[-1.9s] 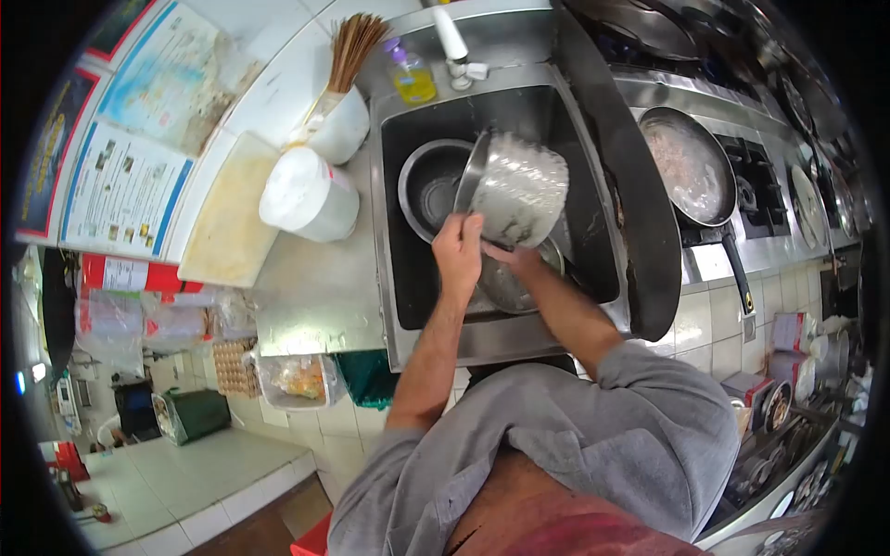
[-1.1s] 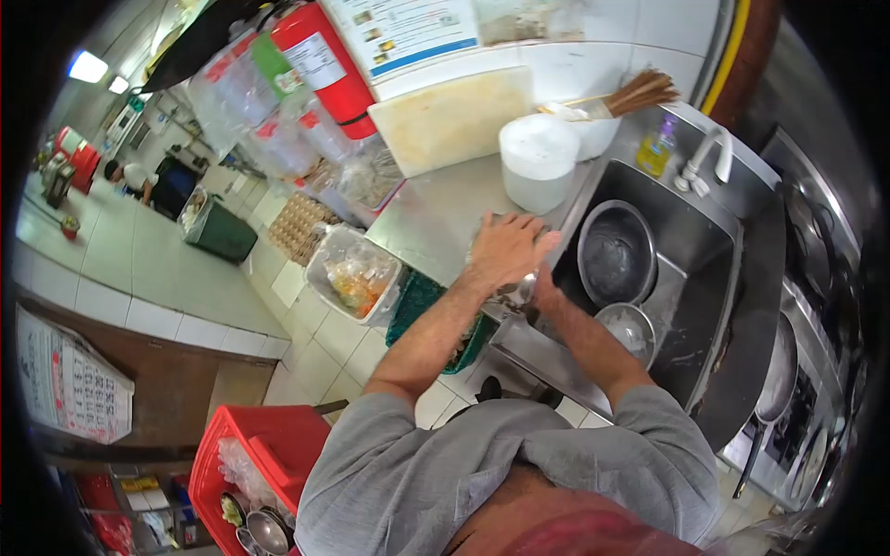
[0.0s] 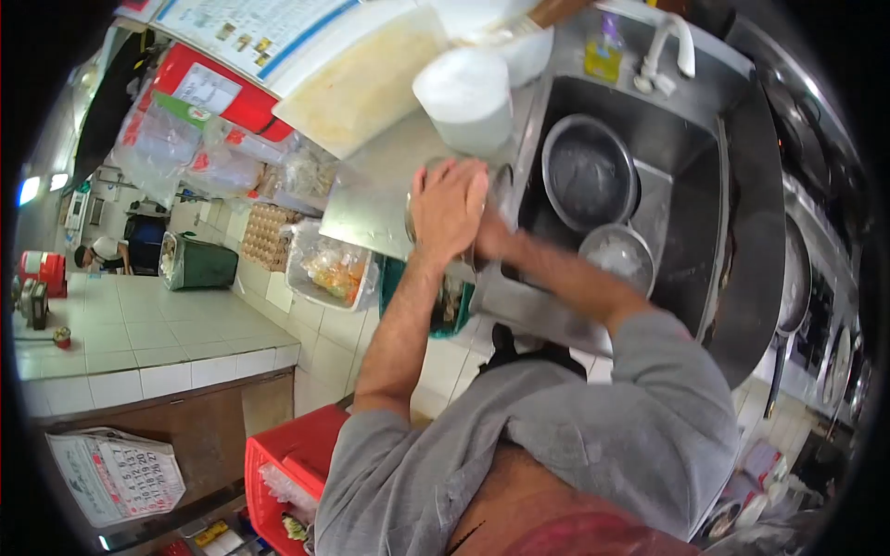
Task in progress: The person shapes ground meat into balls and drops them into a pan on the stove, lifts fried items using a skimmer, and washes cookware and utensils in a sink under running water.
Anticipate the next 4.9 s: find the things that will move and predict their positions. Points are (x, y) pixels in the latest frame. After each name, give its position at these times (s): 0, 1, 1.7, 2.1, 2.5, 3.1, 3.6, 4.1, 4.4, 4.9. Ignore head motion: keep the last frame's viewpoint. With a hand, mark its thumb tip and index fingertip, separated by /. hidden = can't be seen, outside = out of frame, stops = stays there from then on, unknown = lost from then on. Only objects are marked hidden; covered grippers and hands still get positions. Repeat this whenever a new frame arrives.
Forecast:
cylindrical steel pot: (459, 208) (441, 200) (384, 171) stops
large steel mixing bowl: (588, 172) (588, 172) (621, 167) (642, 141) (634, 194) (628, 154) (647, 167) (634, 160) (600, 188) (611, 155)
dark scouring pad: hidden (538, 211) (658, 275) hidden hidden hidden hidden (626, 248) (623, 109) (460, 77)
left hand: (487, 192)/(481, 167) (401, 217)/(384, 208) (595, 158)/(588, 147) (644, 155)/(631, 158) (591, 205)/(589, 191) (595, 163)/(591, 163) (591, 203)/(590, 203) (585, 192)/(580, 177) (569, 201)/(565, 187) (571, 169)/(569, 154)
right hand: (454, 215)/(448, 203) (554, 188)/(540, 193) (682, 254)/(670, 256) (648, 155)/(622, 151) (600, 151)/(624, 126) (585, 184)/(577, 182) (698, 196)/(710, 193) (663, 217)/(645, 207) (632, 108)/(635, 95) (662, 77)/(675, 82)

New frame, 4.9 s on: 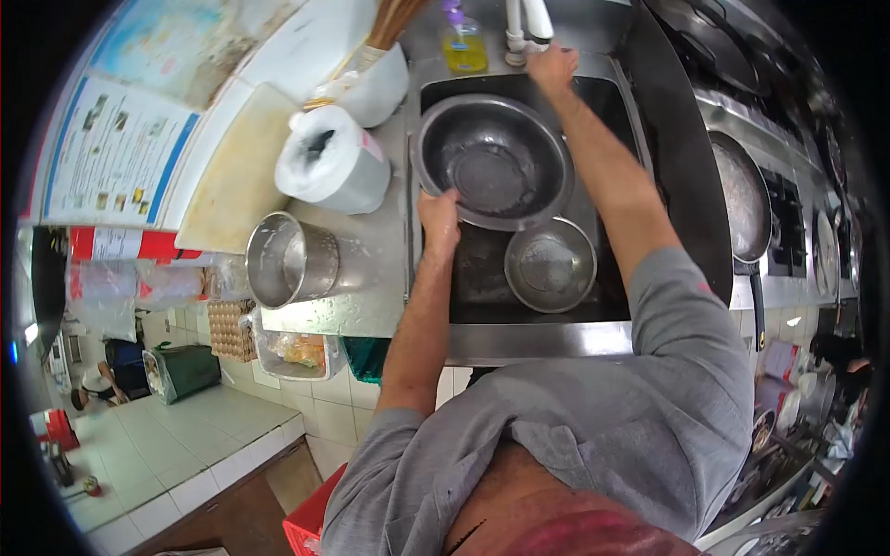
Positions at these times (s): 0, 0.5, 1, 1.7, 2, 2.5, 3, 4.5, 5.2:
cylindrical steel pot: (292, 260) (292, 260) (292, 260) (292, 260) (292, 260) (292, 260) (292, 260) (452, 215) (528, 147)
large steel mixing bowl: (492, 161) (532, 137) (561, 145) (522, 136) (504, 127) (581, 158) (534, 166) (225, 273) (223, 282)
left hand: (456, 192)/(450, 177) (492, 176)/(485, 173) (504, 131)/(492, 111) (508, 105)/(508, 89) (474, 93)/(463, 79) (541, 200)/(544, 200) (514, 148)/(509, 132) (239, 296)/(242, 293) (305, 246)/(299, 233)
right hand: (527, 46)/(545, 45) (530, 58)/(538, 47) (589, 192)/(590, 185) (534, 104)/(528, 92) (553, 129)/(559, 124) (607, 127)/(613, 115) (572, 164)/(562, 166) (457, 203)/(479, 204) (572, 129)/(565, 136)

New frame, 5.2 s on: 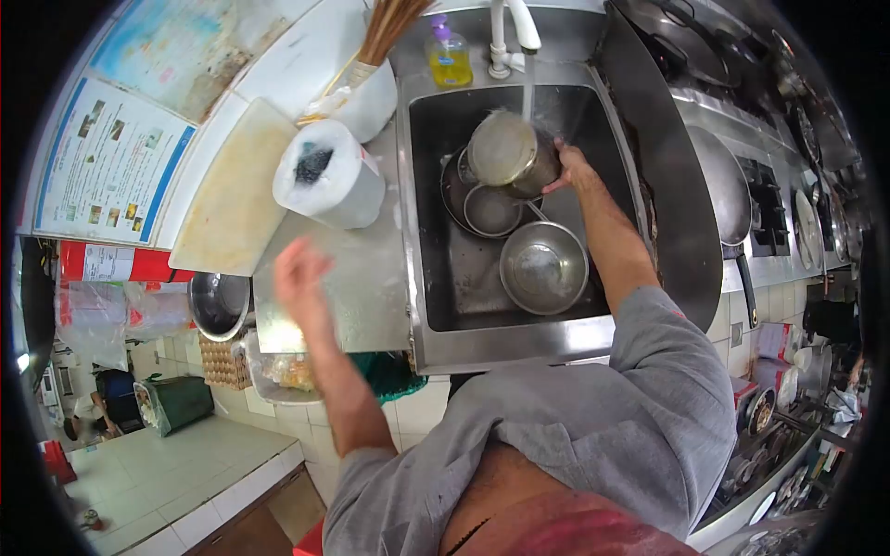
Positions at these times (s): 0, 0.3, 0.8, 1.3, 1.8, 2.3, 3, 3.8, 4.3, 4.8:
cylindrical steel pot: (515, 156) (547, 158) (545, 155) (542, 150) (505, 224) (217, 322) (218, 296) stops
dark scouring pad: (313, 163) (313, 163) (313, 163) (313, 163) (313, 163) (313, 163) (313, 163) (313, 163) (297, 133) (489, 212)
medium steel bowl: (544, 267) (544, 267) (535, 270) (498, 272) (487, 277) stops
small steel bowl: (494, 208) (494, 208) (494, 208) (494, 208) (494, 208) (494, 208) (486, 206) (486, 216) (451, 216) (497, 207)
left hand: (312, 256)/(305, 243) (534, 168)/(525, 135) (545, 166)/(546, 153) (526, 131)/(523, 135) (430, 215)/(456, 218) (192, 330)/(196, 335) (433, 243)/(427, 227) (465, 208)/(465, 195) (435, 220)/(429, 199) (480, 197)/(487, 194)
right hand: (557, 135)/(550, 143) (532, 151)/(536, 146) (545, 235)/(550, 226) (527, 249)/(532, 236) (519, 250)/(521, 242) (505, 259)/(512, 261) (503, 209)/(513, 201) (342, 163)/(338, 143) (314, 144)/(313, 128) (495, 216)/(496, 186)

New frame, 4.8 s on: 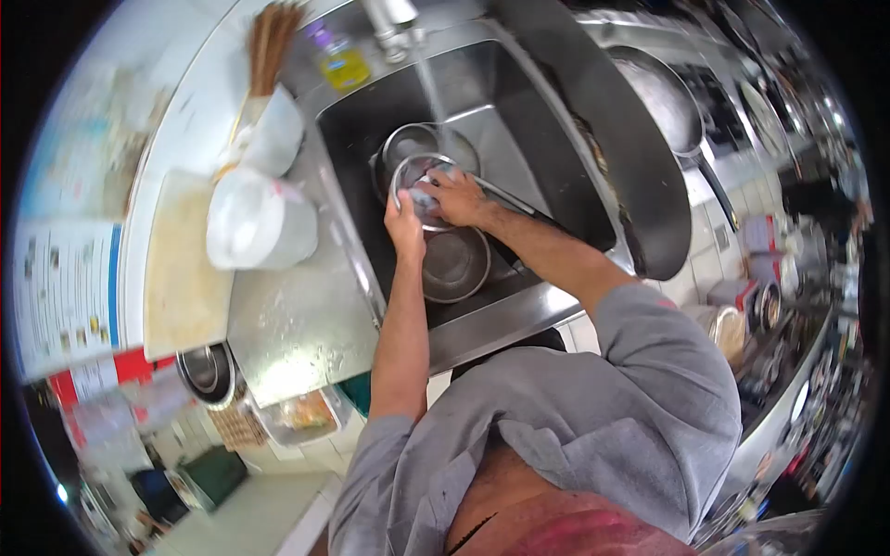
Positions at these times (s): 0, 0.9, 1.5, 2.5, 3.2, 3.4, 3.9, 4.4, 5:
dark scouring pad: (424, 199) (500, 215) (504, 201) (437, 187) (530, 216) (486, 214) (470, 175) (382, 128) (417, 206)
small steel bowl: (428, 192) (448, 221) (451, 262) (451, 262) hidden hidden hidden hidden hidden
small steel bowl: (412, 145) (412, 145) (415, 151) (421, 191) (447, 261) stops
long steel ladle with dark handle: (503, 195) (503, 195) (503, 195) (503, 195) (487, 194) (458, 199) (402, 246) (391, 252) (423, 246)
left hand: (408, 188)/(415, 183) (427, 211)/(411, 212) (410, 153)/(402, 150) (397, 188)/(398, 183) (451, 230)/(431, 218) (459, 199)/(473, 200) (411, 288)/(400, 285) (406, 313)/(393, 301) (435, 258)/(426, 258)
right hand: (431, 201)/(423, 171) (503, 185)/(490, 189) (498, 201)/(501, 181) (444, 193)/(442, 175) (510, 199)/(511, 206) (479, 193)/(476, 199) (477, 185)/(468, 167) (389, 133)/(382, 123) (414, 194)/(414, 186)

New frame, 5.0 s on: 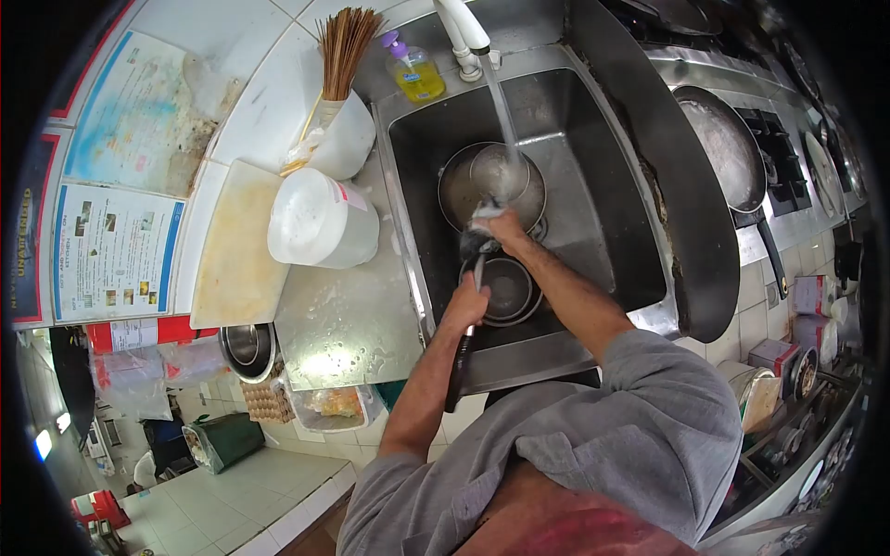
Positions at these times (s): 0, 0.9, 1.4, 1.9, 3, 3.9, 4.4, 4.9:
dark scouring pad: (478, 228) (498, 155) (366, 186) (305, 218) stops
long steel ladle with dark handle: (478, 270) (488, 286) (460, 285) (474, 251) (495, 151) (535, 177) (567, 159) (627, 158)
left hand: (488, 284)/(480, 282) (495, 319)/(482, 333) (475, 277)/(468, 295) (481, 240)/(484, 247) (475, 98)/(478, 101) (510, 115)/(508, 106) (500, 233)/(477, 215) (491, 259)/(490, 248)
right hand: (477, 217)/(478, 209) (486, 164)/(497, 163) (356, 206)/(352, 178) (454, 138)/(454, 112) (490, 161)/(491, 165) (527, 180)/(537, 198) (578, 190)/(588, 181) (634, 214)/(645, 194)

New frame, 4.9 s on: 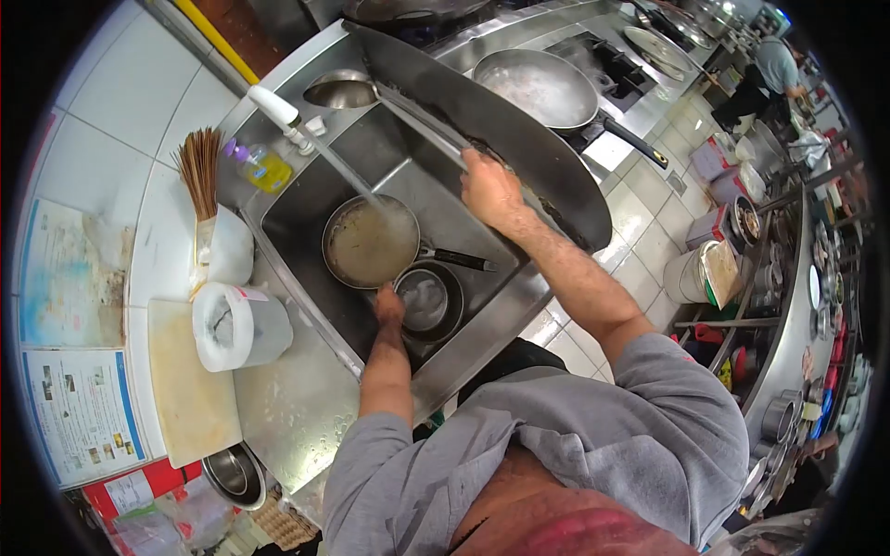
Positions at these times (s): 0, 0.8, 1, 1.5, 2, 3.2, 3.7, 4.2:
medium steel bowl: (426, 302) (399, 223) (386, 186) (381, 188) (374, 184) (384, 188) (376, 180) (349, 232)
small steel bowl: (420, 300) (397, 233) (383, 199) (377, 194) (373, 199) (372, 193) (365, 181) hidden
long steel ladle with dark handle: (438, 142) (620, 91) (598, 84) stops
left hand: (394, 294)/(389, 286) (388, 260)/(367, 257) (381, 226)/(356, 225) (348, 181)/(342, 170) (348, 216)/(333, 210) (349, 180)/(343, 174) (336, 168)/(333, 159) (366, 209)/(348, 194)
right hand: (468, 180)/(469, 160) (625, 105)/(624, 98) (611, 96)/(609, 85) (588, 172)/(574, 151) (413, 187)/(413, 173) (421, 193)/(423, 180) (417, 188)/(417, 181) (368, 232)/(356, 222)

